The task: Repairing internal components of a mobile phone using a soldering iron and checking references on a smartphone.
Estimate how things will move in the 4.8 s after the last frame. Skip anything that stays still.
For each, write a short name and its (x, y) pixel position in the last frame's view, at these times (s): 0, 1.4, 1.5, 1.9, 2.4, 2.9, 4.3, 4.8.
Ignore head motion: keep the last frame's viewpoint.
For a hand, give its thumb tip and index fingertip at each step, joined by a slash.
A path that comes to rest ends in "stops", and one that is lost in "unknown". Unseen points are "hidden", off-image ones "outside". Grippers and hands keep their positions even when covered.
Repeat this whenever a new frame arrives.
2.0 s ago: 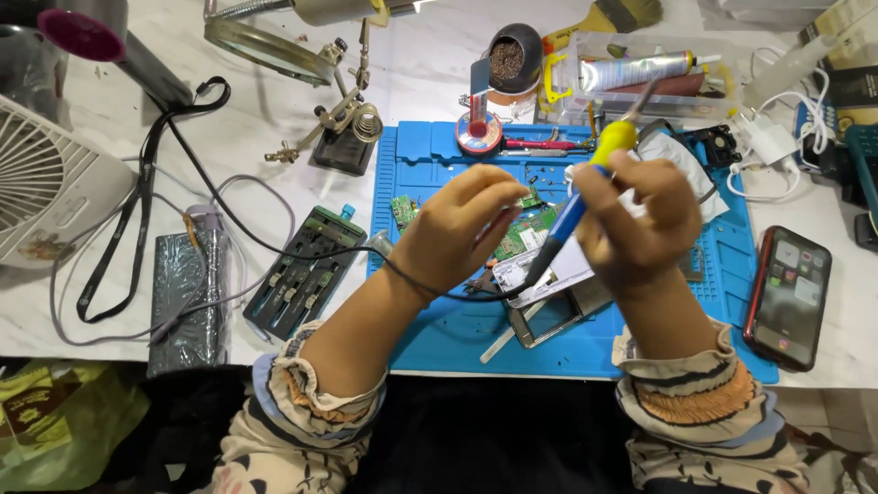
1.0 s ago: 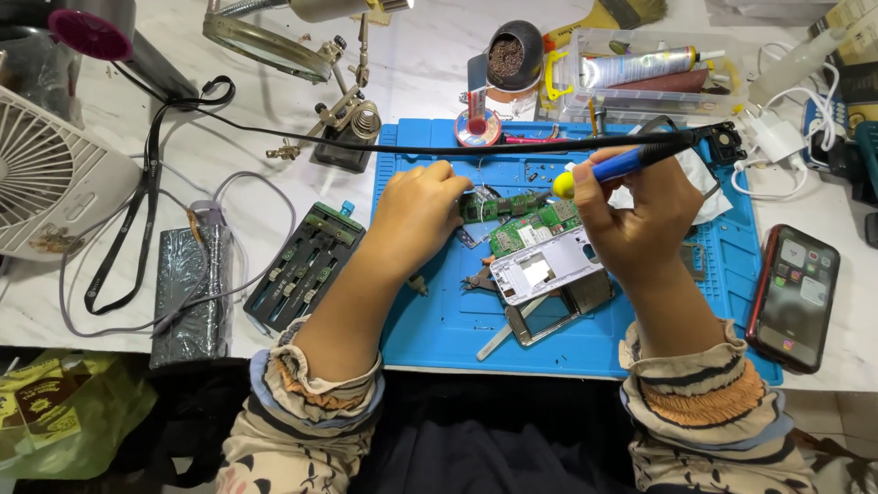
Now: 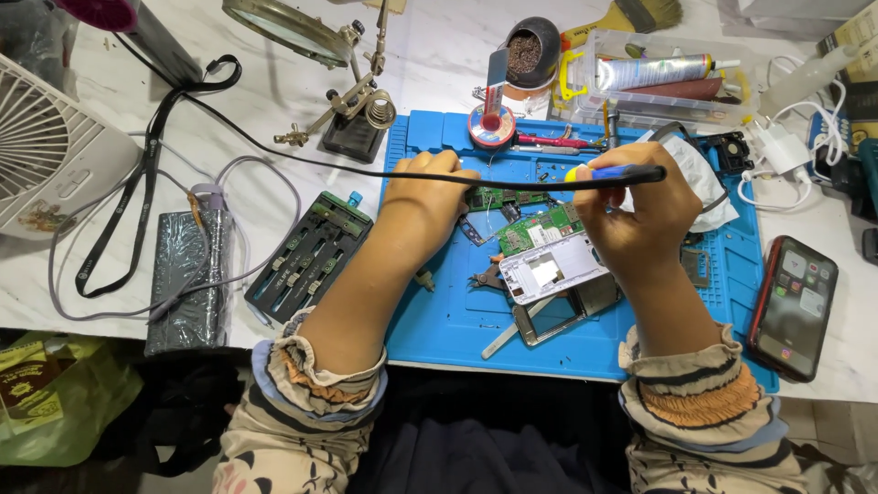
left hand: (455, 206)/(468, 187) (452, 201)/(470, 187) (454, 202)/(470, 186) (455, 200)/(470, 187) (459, 206)/(473, 184) (456, 204)/(471, 186) (446, 196)/(468, 192) (442, 193)/(460, 196)
right hand: (580, 164)/(591, 171) (571, 180)/(596, 177) (572, 181)/(597, 178) (577, 177)/(597, 178) (581, 173)/(600, 183) (580, 173)/(599, 184) (577, 182)/(599, 180) (594, 177)/(603, 178)

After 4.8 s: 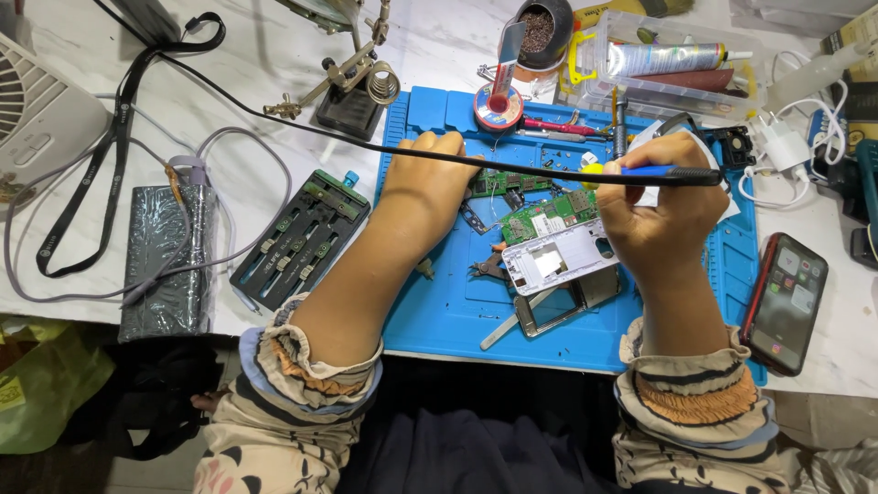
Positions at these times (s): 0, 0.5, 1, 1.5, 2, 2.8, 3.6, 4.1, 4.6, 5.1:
left hand: (444, 177)/(463, 181) (449, 174)/(466, 176) (445, 177)/(459, 182) (462, 184)/(470, 174) (460, 186)/(472, 172) (458, 188)/(466, 176) (453, 182)/(470, 173) (466, 187)/(473, 166) (459, 190)/(473, 167) (455, 188)/(474, 167)
right hand: (616, 167)/(626, 168) (608, 167)/(623, 171) (612, 173)/(622, 170) (613, 165)/(630, 175) (599, 164)/(621, 180) (612, 164)/(633, 180) (620, 156)/(643, 158) (613, 144)/(635, 156) stops

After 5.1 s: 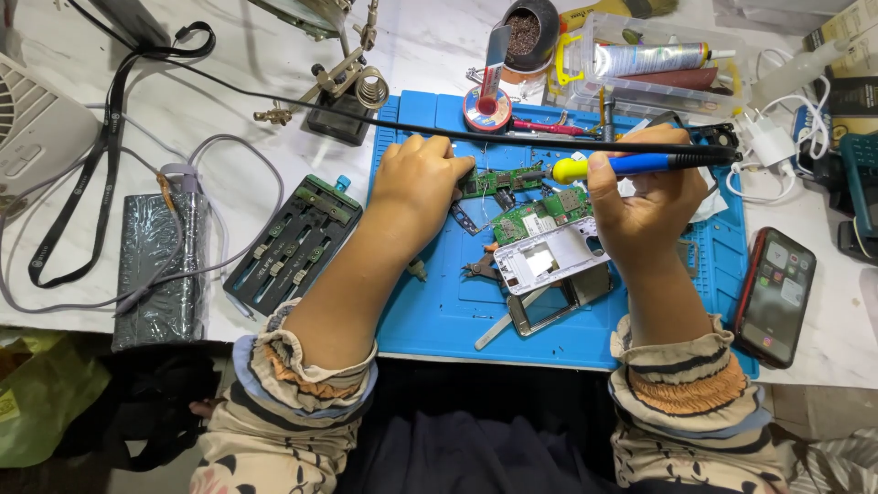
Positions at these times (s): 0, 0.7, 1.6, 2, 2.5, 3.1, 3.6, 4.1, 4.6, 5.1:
blue and yellow soldering iron: (615, 165) (615, 171) (607, 201) (633, 219) (624, 217) (618, 211) (637, 220) (638, 197) (592, 176) (577, 172)
narrow green circuit board: (494, 181) (497, 182) (467, 196) (474, 185) (473, 155) (464, 157) (468, 177) (517, 168) (487, 174) (481, 175)
left hand: (447, 190)/(465, 169) (449, 191)/(470, 166) (442, 202)/(460, 180) (464, 183)/(475, 166) (428, 159)/(460, 134) (419, 161)/(445, 142) (432, 160)/(433, 158) (473, 159)/(487, 155) (446, 164)/(459, 159) (440, 169)/(456, 157)
right hand: (597, 147)/(617, 153) (596, 154)/(616, 167) (593, 201)/(604, 193) (627, 205)/(637, 202) (616, 206)/(631, 203) (614, 202)/(623, 195) (632, 205)/(629, 200) (610, 178)/(640, 192) (563, 159)/(595, 177) (547, 159)/(577, 171)

